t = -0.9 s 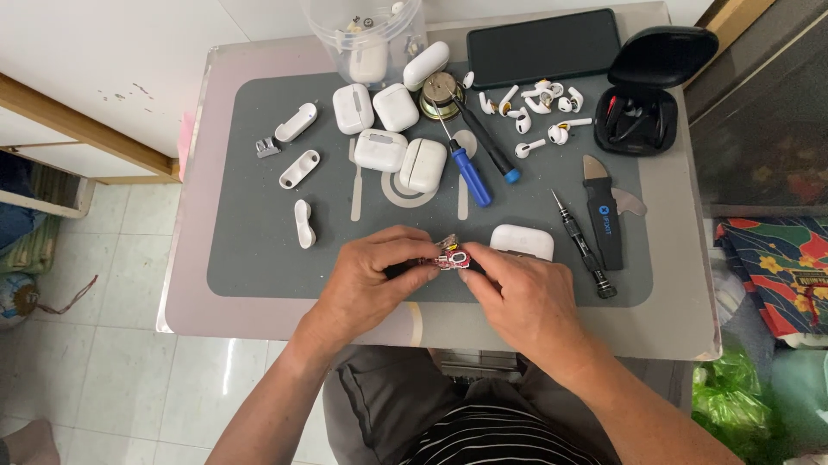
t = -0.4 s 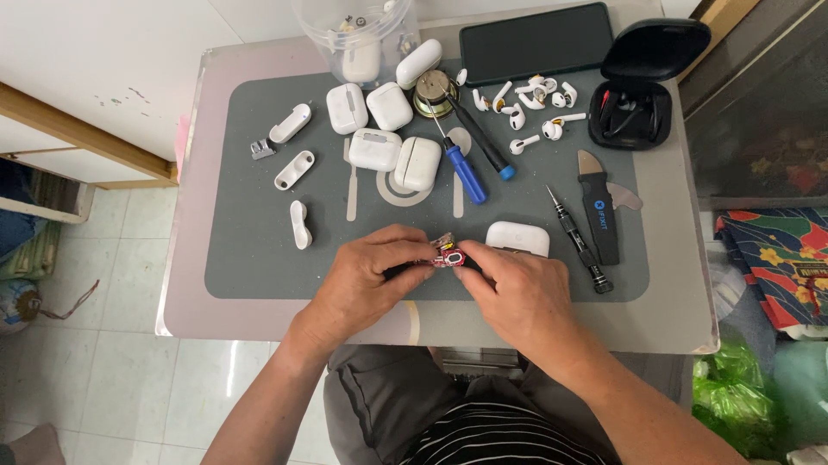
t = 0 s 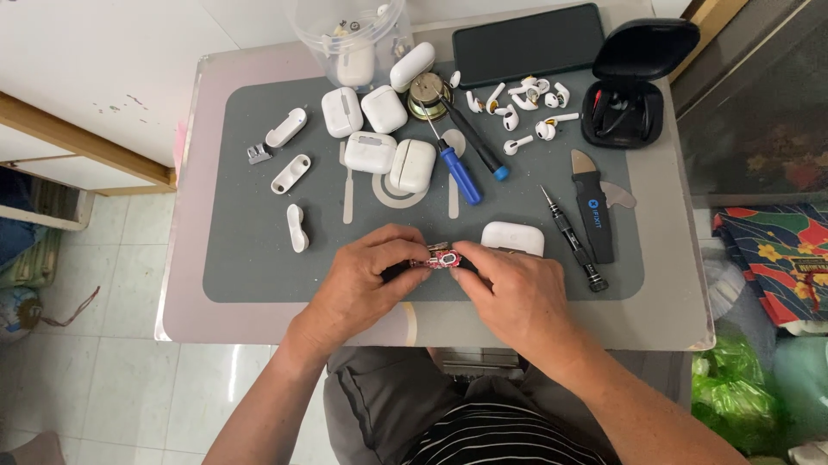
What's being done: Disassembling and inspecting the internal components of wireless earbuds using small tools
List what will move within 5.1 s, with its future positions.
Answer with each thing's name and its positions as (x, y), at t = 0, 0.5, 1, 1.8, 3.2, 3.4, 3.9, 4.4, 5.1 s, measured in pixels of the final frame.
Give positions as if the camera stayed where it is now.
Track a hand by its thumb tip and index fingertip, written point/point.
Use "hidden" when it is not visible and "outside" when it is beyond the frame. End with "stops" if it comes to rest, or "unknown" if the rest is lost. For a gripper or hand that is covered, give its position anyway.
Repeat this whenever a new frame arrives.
red and white earbud case internal assembly: (439, 258) (434, 257) (442, 264) (451, 267) (449, 267) (448, 268) (452, 265) (457, 276) (448, 277)
left hand: (427, 270)/(435, 259) (431, 271)/(433, 243) (442, 275)/(442, 251) (448, 270)/(452, 257) (458, 270)/(456, 257) (455, 274)/(451, 255) (456, 280)/(455, 254) (452, 285)/(454, 266) (464, 304)/(448, 252)
right hand: (455, 265)/(451, 242) (459, 264)/(445, 244) (449, 280)/(458, 244) (460, 290)/(447, 253) (469, 286)/(450, 246) (467, 289)/(451, 245) (468, 280)/(456, 251) (454, 296)/(464, 261) (465, 283)/(462, 265)

